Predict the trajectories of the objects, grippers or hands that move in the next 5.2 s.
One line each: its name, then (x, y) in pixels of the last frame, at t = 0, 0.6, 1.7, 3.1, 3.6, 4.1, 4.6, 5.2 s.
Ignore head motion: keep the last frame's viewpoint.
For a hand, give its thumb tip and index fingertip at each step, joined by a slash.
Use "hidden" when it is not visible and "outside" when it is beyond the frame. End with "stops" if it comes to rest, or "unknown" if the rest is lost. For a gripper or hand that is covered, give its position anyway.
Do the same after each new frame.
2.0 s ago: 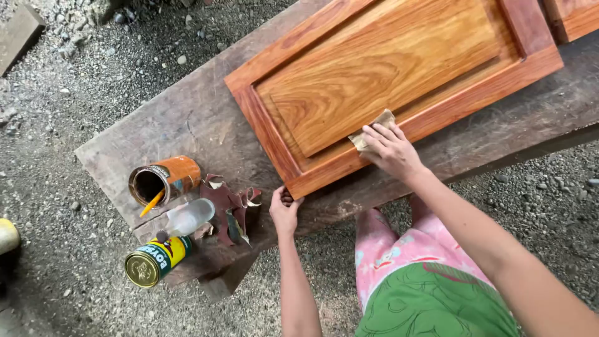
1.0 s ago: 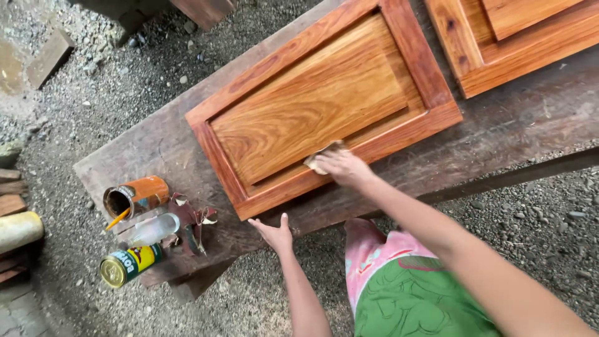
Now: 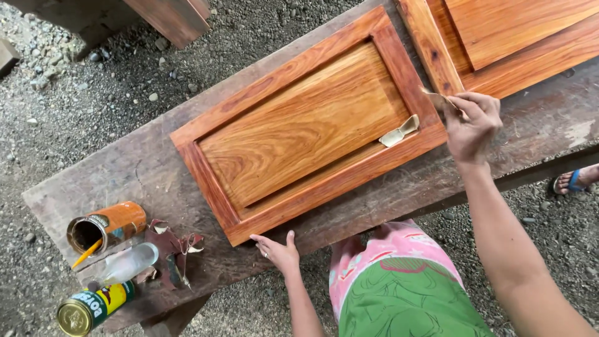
large crumpled tan sandpaper: (444, 104) (396, 185) stops
small folded sandpaper: (400, 132) (400, 132) (424, 104) (395, 112) (400, 110) (374, 54) (374, 60) (393, 89)
right hand: (440, 99)/(451, 95) (392, 150)/(394, 145) (436, 97)/(424, 98) (395, 110)/(396, 108) (408, 123)/(401, 111) (381, 68)/(375, 54) (383, 78)/(373, 57) (400, 105)/(393, 85)

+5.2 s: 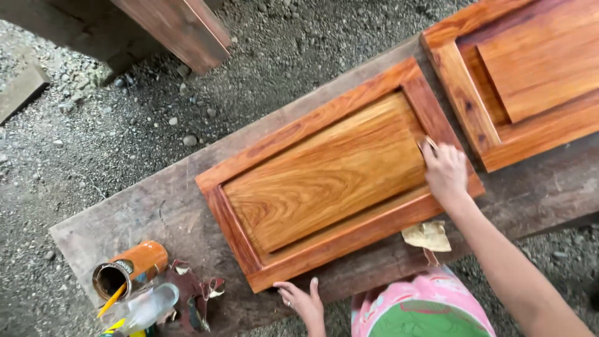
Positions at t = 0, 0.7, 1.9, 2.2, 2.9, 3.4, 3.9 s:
small folded sandpaper: (427, 145) (432, 149) (406, 90) (439, 151) (403, 92) (414, 114) (414, 127)
right hand: (434, 161)/(426, 140) (444, 167)/(430, 150) (411, 103)/(407, 94) (450, 165)/(438, 150) (405, 104)/(402, 94) (414, 129)/(410, 113) (414, 131)/(418, 128)

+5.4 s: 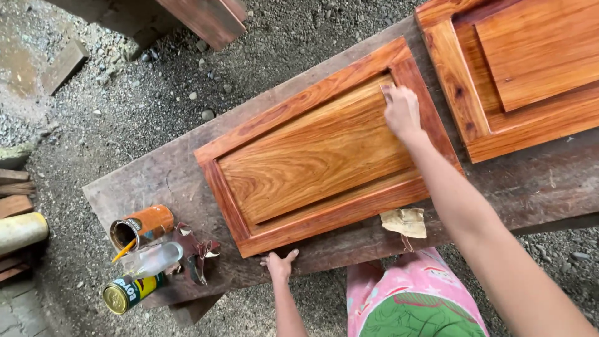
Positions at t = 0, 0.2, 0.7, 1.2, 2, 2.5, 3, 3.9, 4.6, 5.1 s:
small folded sandpaper: (386, 90) (399, 122) (395, 110) (421, 154) (396, 107) (346, 88) (317, 106) (356, 84) (244, 141) (331, 96)
right hand: (390, 97)/(383, 92) (403, 130)/(401, 124) (396, 115)/(393, 113) (419, 167)/(417, 161) (396, 108)/(388, 104) (356, 97)/(345, 91) (313, 93)/(310, 92) (354, 88)/(355, 77) (245, 137)/(242, 139) (305, 110)/(307, 112)

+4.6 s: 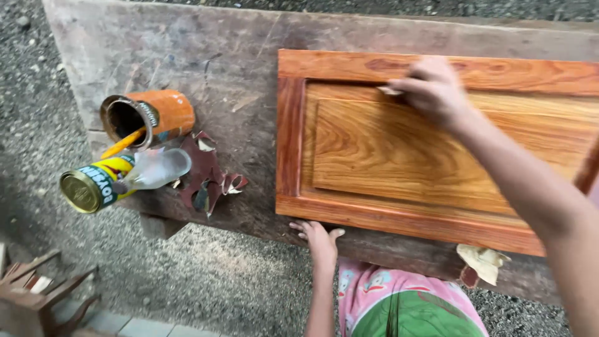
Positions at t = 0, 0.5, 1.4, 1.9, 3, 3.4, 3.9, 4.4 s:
small folded sandpaper: (389, 90) (551, 99) (308, 93) (534, 107) (332, 95) outside (589, 110) outside
right hand: (395, 86)/(389, 86) (482, 88)/(483, 93) (320, 98)/(318, 99) (549, 129)/(531, 111) (338, 106)/(329, 100) outside outside/(586, 108) outside

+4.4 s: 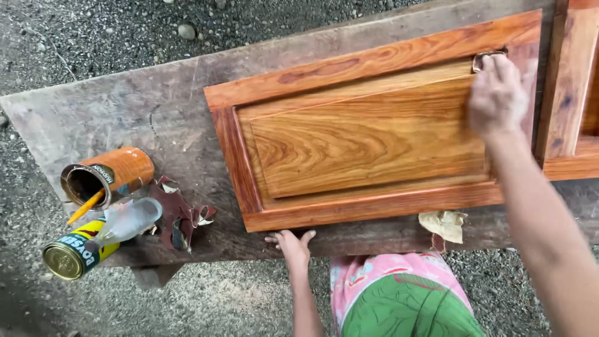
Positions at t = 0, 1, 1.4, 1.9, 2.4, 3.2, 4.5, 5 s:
small folded sandpaper: (485, 62) (467, 62) (442, 70) (288, 100) (229, 118) (301, 99) (354, 85) (302, 96)
left hand: (314, 230)/(275, 231) (315, 230)/(277, 230) (316, 231)/(282, 230) (313, 230)/(278, 231) (315, 232)/(281, 231) (315, 232)/(287, 233) (316, 231)/(283, 232) (315, 231)/(288, 234)
right hand: (483, 73)/(485, 62) (447, 78)/(458, 63) (456, 94)/(443, 75) (321, 123)/(289, 115) (252, 134)/(230, 123) (321, 122)/(297, 96) (369, 105)/(347, 90) (316, 116)/(295, 102)

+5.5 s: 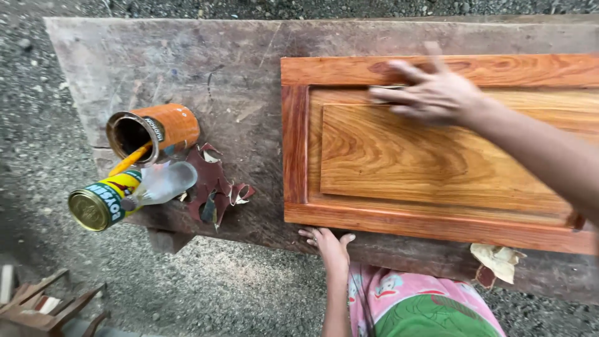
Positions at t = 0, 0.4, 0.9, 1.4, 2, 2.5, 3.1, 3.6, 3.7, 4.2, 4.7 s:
small folded sandpaper: (386, 94) (472, 92) (553, 107) (564, 95) (560, 95) (366, 96) (328, 98) (472, 100) (408, 98) outside (485, 86)
left hand: (353, 235)/(318, 227) (349, 231)/(318, 227) (350, 231)/(314, 224) (351, 232)/(323, 227) (351, 230)/(321, 227) (354, 237)/(318, 228) (353, 231)/(317, 226) (348, 230)/(308, 220) (346, 231)/(307, 220) (350, 232)/(316, 228) (360, 233)/(326, 227)
right hand: (395, 114)/(370, 94) (490, 115)/(462, 96) (542, 116)/(539, 98) (567, 89)/(583, 72) (568, 97)/(569, 93) (371, 104)/(363, 97) (335, 103)/(325, 103) (478, 104)/(469, 101) (410, 108)/(405, 104) outside (487, 100)/(476, 98)

